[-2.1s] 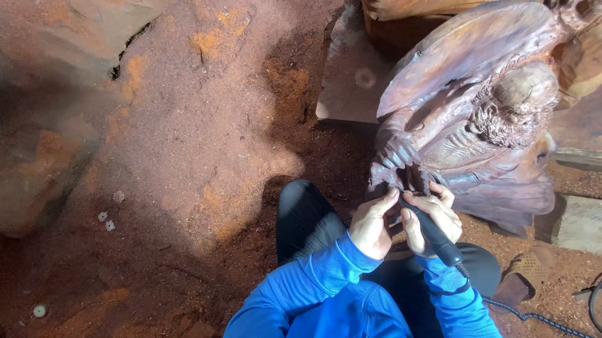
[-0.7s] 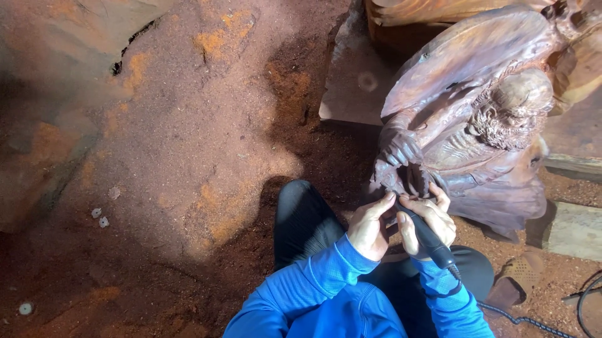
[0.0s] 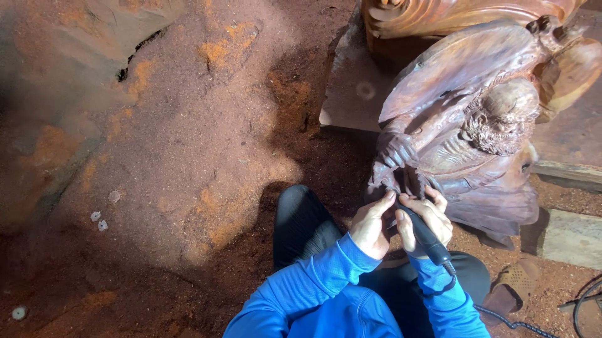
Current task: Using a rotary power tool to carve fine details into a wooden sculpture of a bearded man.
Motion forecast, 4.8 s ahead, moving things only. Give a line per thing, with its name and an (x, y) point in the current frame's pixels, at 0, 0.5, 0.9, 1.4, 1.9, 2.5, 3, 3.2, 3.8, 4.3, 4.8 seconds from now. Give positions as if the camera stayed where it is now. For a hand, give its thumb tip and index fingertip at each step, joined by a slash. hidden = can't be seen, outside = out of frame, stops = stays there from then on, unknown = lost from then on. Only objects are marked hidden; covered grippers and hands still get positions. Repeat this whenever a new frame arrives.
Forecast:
black rotary carving tool: (422, 232) (423, 233) (420, 235) (420, 236) (429, 236) (434, 233) (441, 232) (440, 232) (426, 235) (422, 233) (421, 235)
right hand: (398, 209)/(399, 200) (398, 211)/(399, 202) (398, 212)/(399, 202) (397, 216)/(399, 204) (406, 215)/(405, 204) (411, 212)/(410, 202) (416, 212)/(415, 203) (416, 212)/(415, 203) (404, 210)/(404, 200) (400, 212)/(401, 202) (399, 212)/(400, 199)

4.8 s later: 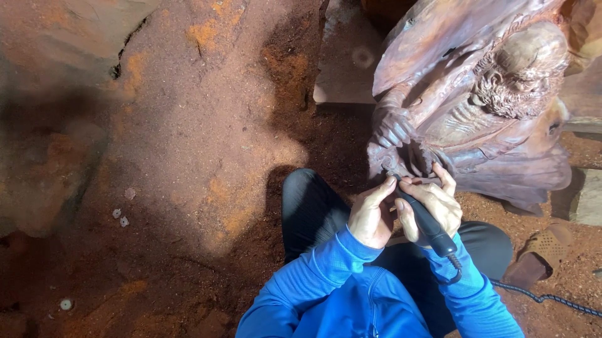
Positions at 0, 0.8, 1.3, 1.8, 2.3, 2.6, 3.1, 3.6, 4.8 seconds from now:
black rotary carving tool: (424, 221) (420, 222) (418, 225) (415, 227) (415, 226) (414, 226) (425, 232) (420, 225) (411, 222)
left hand: (395, 180)/(404, 181) (395, 178)/(407, 179) (398, 178)/(409, 180) (391, 178)/(405, 181) (394, 179)/(405, 182) (387, 178)/(402, 182) (406, 187)/(413, 189) (394, 183)/(403, 186) (388, 179)/(399, 180)
right hand: (398, 199)/(399, 184) (394, 201)/(396, 187) (394, 205)/(396, 189) (391, 207)/(394, 192) (392, 207)/(394, 190) (389, 207)/(392, 192) (403, 211)/(405, 194) (395, 204)/(397, 190) (385, 201)/(388, 187)

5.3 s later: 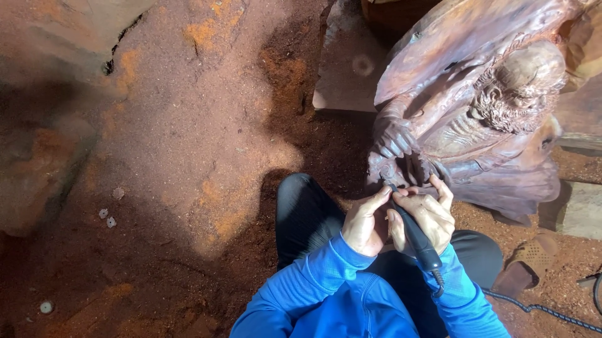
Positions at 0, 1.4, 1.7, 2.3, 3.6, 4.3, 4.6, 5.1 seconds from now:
black rotary carving tool: (414, 232) (408, 224) (372, 249) (358, 221) (353, 222) (354, 222) (352, 222) (349, 224)
left hand: (395, 183)/(406, 186) (391, 185)/(408, 186) (371, 217)/(387, 219) (374, 201)/(368, 202) (371, 202)/(368, 208) (368, 203)/(366, 207) (368, 204)/(366, 210) (367, 206)/(364, 213)
right hand: (388, 210)/(392, 195) (392, 225)/(395, 203) (372, 282)/(371, 241) (354, 228)/(345, 222) (347, 222)/(340, 221) (346, 221)/(341, 220) (342, 221)/(336, 222) (338, 222)/(333, 221)

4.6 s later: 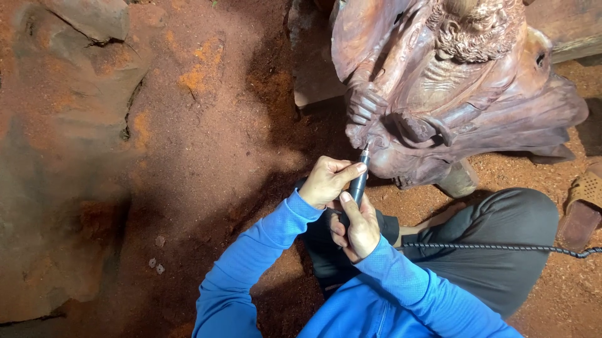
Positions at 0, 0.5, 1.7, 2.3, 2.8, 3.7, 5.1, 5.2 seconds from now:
black rotary carving tool: (356, 192) (353, 195) (368, 192) (401, 176) (400, 176) (396, 181) (413, 194) (412, 197)
left hand: (363, 169)/(365, 177) (363, 171)/(364, 180) (374, 171)/(376, 182) (401, 159)/(405, 169) (395, 157)/(400, 162) (392, 165)/(395, 168) (377, 176)/(389, 168) (373, 180)/(390, 164)
right hand: (346, 195)/(342, 198) (343, 196)/(339, 197) (362, 197)/(354, 197) (393, 197)/(402, 159) (396, 191)/(404, 151) (388, 197)/(400, 160) (407, 215)/(399, 192) (408, 218)/(399, 196)

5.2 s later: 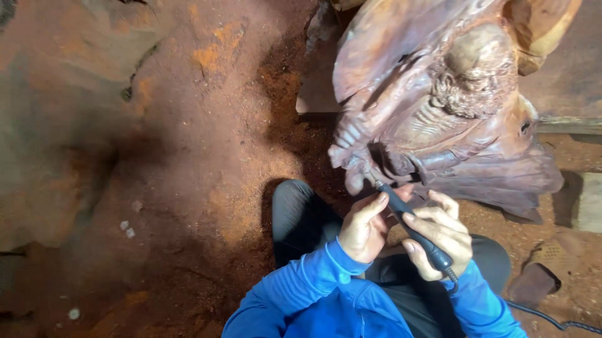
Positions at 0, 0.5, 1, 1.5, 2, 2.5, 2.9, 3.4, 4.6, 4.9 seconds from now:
black rotary carving tool: (413, 226) (412, 213) (417, 199) (425, 201) (427, 201) (427, 202) (426, 199) (424, 200) (427, 202) (429, 204)
left hand: (383, 197)/(403, 189) (384, 186)/(403, 184) (392, 173)/(412, 175) (399, 173)/(418, 175) (402, 174)/(419, 177) (407, 176)/(416, 182) (403, 174)/(415, 181) (403, 172)/(414, 179) (409, 175)/(417, 180) (412, 177)/(420, 183)
right hand: (403, 243)/(404, 220) (404, 225)/(400, 202) (409, 207)/(405, 188) (411, 205)/(410, 187) (411, 204)/(408, 188) (415, 206)/(411, 191) (408, 201)/(407, 187) (406, 203)/(407, 190) (408, 205)/(409, 192) (411, 208)/(413, 194)

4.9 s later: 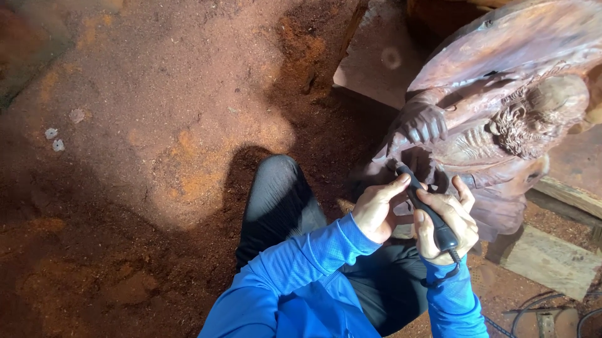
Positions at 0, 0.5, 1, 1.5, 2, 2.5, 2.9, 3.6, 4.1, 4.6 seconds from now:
black rotary carving tool: (427, 207) (427, 210) (426, 215) (430, 215) (428, 205) (424, 210) (416, 208) (408, 206) (410, 207) (413, 207)
left hand: (411, 177)/(415, 184) (416, 177)/(419, 186) (419, 180)/(421, 189) (423, 180)/(422, 188) (414, 173)/(418, 182) (411, 177)/(415, 183) (404, 174)/(412, 179) (394, 171)/(412, 178) stops
right hand: (416, 210)/(417, 196) (417, 212)/(417, 197) (417, 217)/(417, 202) (420, 221)/(422, 200) (417, 207)/(418, 192) (412, 212)/(414, 196) (405, 212)/(407, 196) (400, 210)/(401, 192) stops

